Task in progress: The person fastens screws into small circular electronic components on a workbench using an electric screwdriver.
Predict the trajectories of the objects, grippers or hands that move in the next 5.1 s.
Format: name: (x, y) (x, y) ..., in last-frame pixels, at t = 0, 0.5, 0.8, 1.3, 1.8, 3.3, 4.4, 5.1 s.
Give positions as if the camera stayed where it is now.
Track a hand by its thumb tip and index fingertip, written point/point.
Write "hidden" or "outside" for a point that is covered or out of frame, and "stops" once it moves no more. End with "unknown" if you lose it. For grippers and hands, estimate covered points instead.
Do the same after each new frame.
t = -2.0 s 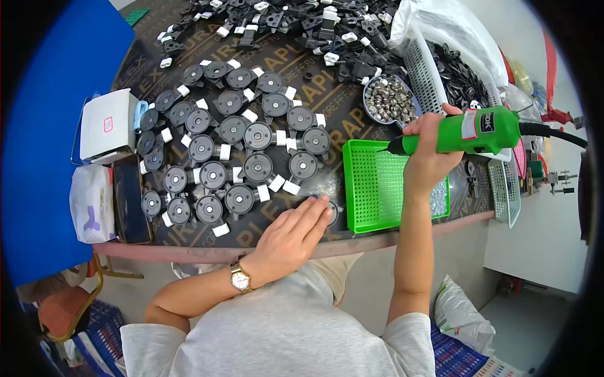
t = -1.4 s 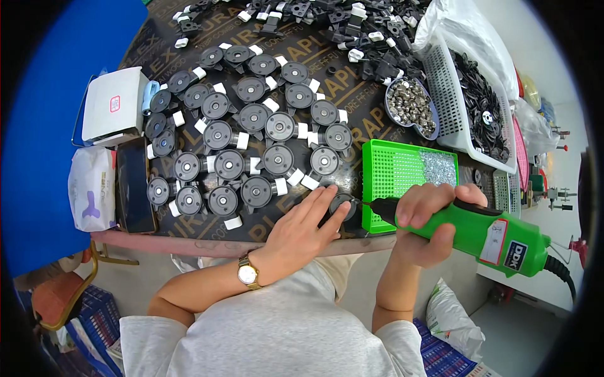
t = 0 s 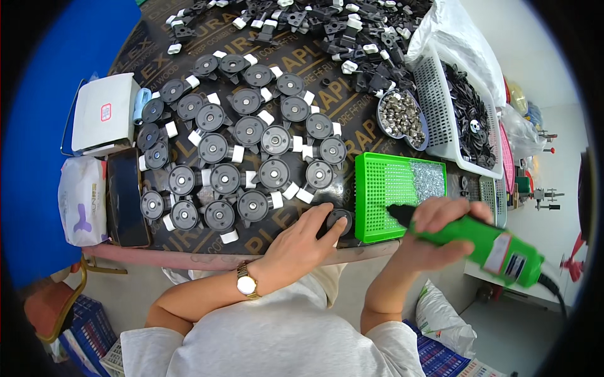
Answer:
green electric screwdriver: (475, 243) (470, 172) (471, 168) (459, 243) (436, 253) (472, 179) (437, 277) (430, 274)
left hand: (332, 250)/(346, 223) (332, 249)/(345, 220) (334, 248)/(347, 220) (333, 246)/(350, 217) (336, 247)/(346, 221) (327, 245)/(342, 224) (327, 246)/(329, 229) (331, 247)/(331, 229)
right hand: (452, 248)/(467, 199) (459, 152)/(464, 137) (457, 150)/(459, 137) (456, 278)/(461, 200) (413, 290)/(433, 208) (466, 162)/(466, 151) (409, 316)/(433, 239) (388, 297)/(417, 227)

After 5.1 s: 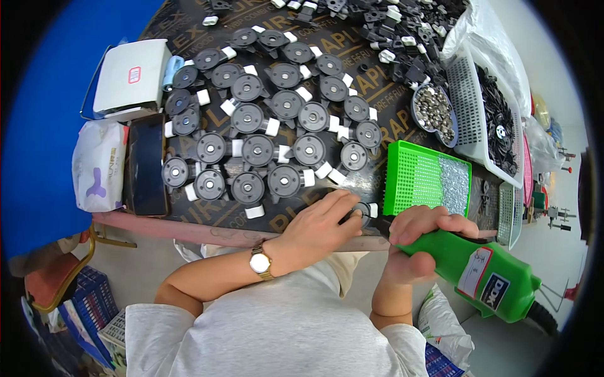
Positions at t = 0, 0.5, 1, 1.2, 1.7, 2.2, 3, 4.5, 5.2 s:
green electric screwdriver: (462, 263) (463, 258) (490, 258) (493, 260) (493, 257) (498, 227) (497, 182) (470, 210) (499, 189)
round black component with white tab: (359, 214) (361, 217) (230, 267) (178, 233) hidden hidden hidden hidden hidden
round black component with white tab: (354, 156) (354, 156) (354, 156) (354, 156) (354, 156) (352, 158) (357, 192) (365, 194) (364, 197)
left hand: (356, 234)/(359, 215) (357, 238)/(362, 219) (226, 265)/(236, 258) (181, 236)/(181, 233) (231, 268)/(234, 258) (336, 189)/(350, 161) (343, 208)/(354, 195) (356, 211)/(363, 198) (354, 223)/(364, 199)
right hand: (421, 284)/(451, 215) (437, 264)/(457, 208) (504, 281)/(507, 224) (503, 280)/(507, 229) (499, 278)/(505, 225) (502, 238)/(504, 190) (491, 177)/(489, 150) (424, 181)/(455, 159) (498, 179)/(496, 157)

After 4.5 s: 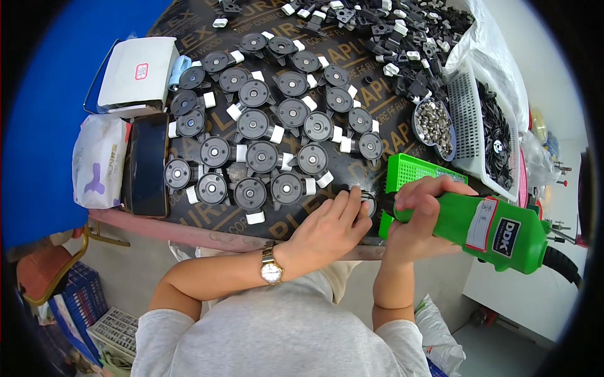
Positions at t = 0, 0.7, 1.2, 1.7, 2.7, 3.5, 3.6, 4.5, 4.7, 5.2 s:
green electric screwdriver: (467, 223) (495, 203) (492, 199) (489, 231) (472, 245) (469, 241) (469, 240) (459, 253) (459, 248) (458, 230)
left hand: (354, 221)/(362, 208) (351, 232)/(363, 209) stops
right hand: (424, 194)/(454, 174) (494, 193)/(493, 172) (481, 183)/(487, 171) (500, 261)/(500, 196) (464, 287)/(474, 205) (459, 284)/(469, 202) (458, 282)/(469, 201) (436, 294)/(459, 212) (426, 283)/(445, 203) (416, 214)/(452, 181)

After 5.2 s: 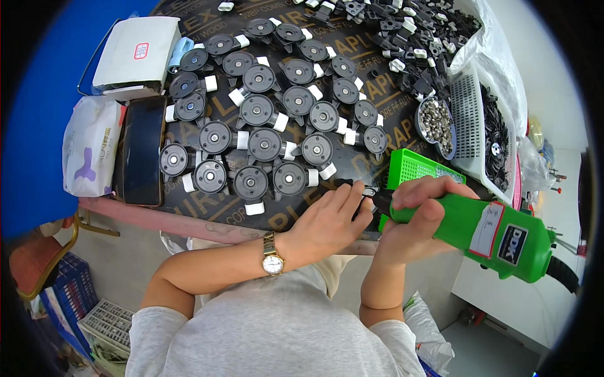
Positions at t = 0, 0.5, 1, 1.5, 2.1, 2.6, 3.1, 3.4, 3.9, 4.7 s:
green electric screwdriver: (467, 226) (501, 242) (493, 210) (493, 206) (472, 266) (469, 263) (455, 255) (460, 253) (493, 253) (491, 210)
round black component with white tab: (365, 201) (365, 200) (355, 211) (352, 211) (352, 213) (352, 215) (352, 214) (351, 212) (298, 260) hidden
left hand: (353, 218)/(363, 204) (354, 225)/(365, 203) (346, 230)/(353, 213) (347, 228)/(352, 214) (342, 232)/(350, 216) (344, 233)/(349, 217) (348, 236)/(350, 220) (347, 233)/(348, 218) (299, 275)/(306, 246) (188, 228)/(187, 219)
right hand: (429, 209)/(460, 178) (496, 258)/(512, 201) (491, 222)/(492, 176) (490, 213)/(491, 173) (456, 318)/(477, 231) (449, 313)/(472, 225) (425, 266)/(446, 205) (436, 259)/(451, 206) (502, 277)/(514, 211) (490, 212)/(494, 180)

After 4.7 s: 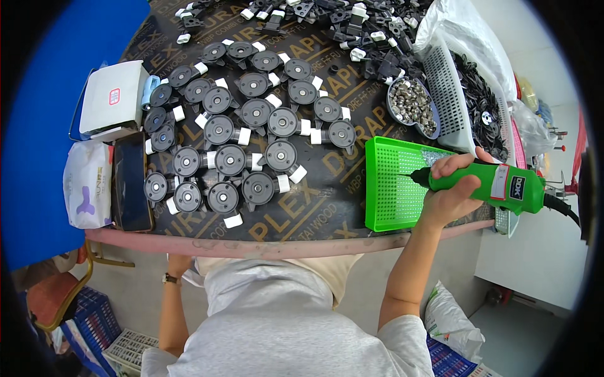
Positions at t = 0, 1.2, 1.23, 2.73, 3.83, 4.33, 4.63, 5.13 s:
green electric screwdriver: (481, 182) (464, 236) (459, 234) (487, 188) (485, 240) (433, 232) (428, 219) (423, 216)
round black component with white tab: (258, 188) (319, 205) (319, 205) (320, 208) (330, 207) stops
left hand: (193, 250)/(191, 243) (305, 232)/(321, 204) (304, 232)/(320, 204) (315, 224)/(320, 212) (321, 227)/(332, 208) stops
right hand: (478, 184)/(479, 148) (457, 299)/(462, 183) (451, 294)/(454, 180) (485, 190)/(482, 153) (491, 277)/(492, 191) (380, 278)/(407, 177) (342, 222)/(385, 161) (347, 211)/(390, 157)

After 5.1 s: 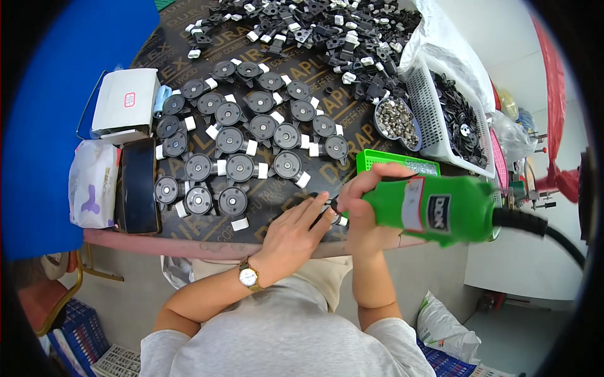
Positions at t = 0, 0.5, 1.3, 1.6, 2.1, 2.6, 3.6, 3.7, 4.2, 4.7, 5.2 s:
green electric screwdriver: (411, 204) (462, 203) (460, 196) (463, 194) (446, 224) (423, 225) (423, 228) (433, 213) (439, 211) (434, 223) (462, 228)
round black component with white tab: (328, 211) (328, 211) (325, 209) (334, 205) (338, 206) stops
left hand: (320, 231)/(328, 214) (320, 229)/(335, 208) (315, 227)/(331, 207) (317, 224)/(338, 204) (325, 225)/(343, 203) (327, 227)/(344, 205) (329, 227)/(345, 204) (329, 227)/(346, 204) (325, 228)/(340, 206) (326, 228)/(339, 205) (330, 225)/(345, 203)
right hand: (349, 202)/(381, 161) (454, 207)/(458, 171) (451, 198)/(450, 167) (460, 199)/(458, 166) (444, 270)/(439, 184) (373, 227)/(402, 183) (399, 249)/(413, 183) (426, 264)/(418, 170) (472, 249)/(438, 168) (419, 253)/(419, 190) (481, 256)/(470, 193)

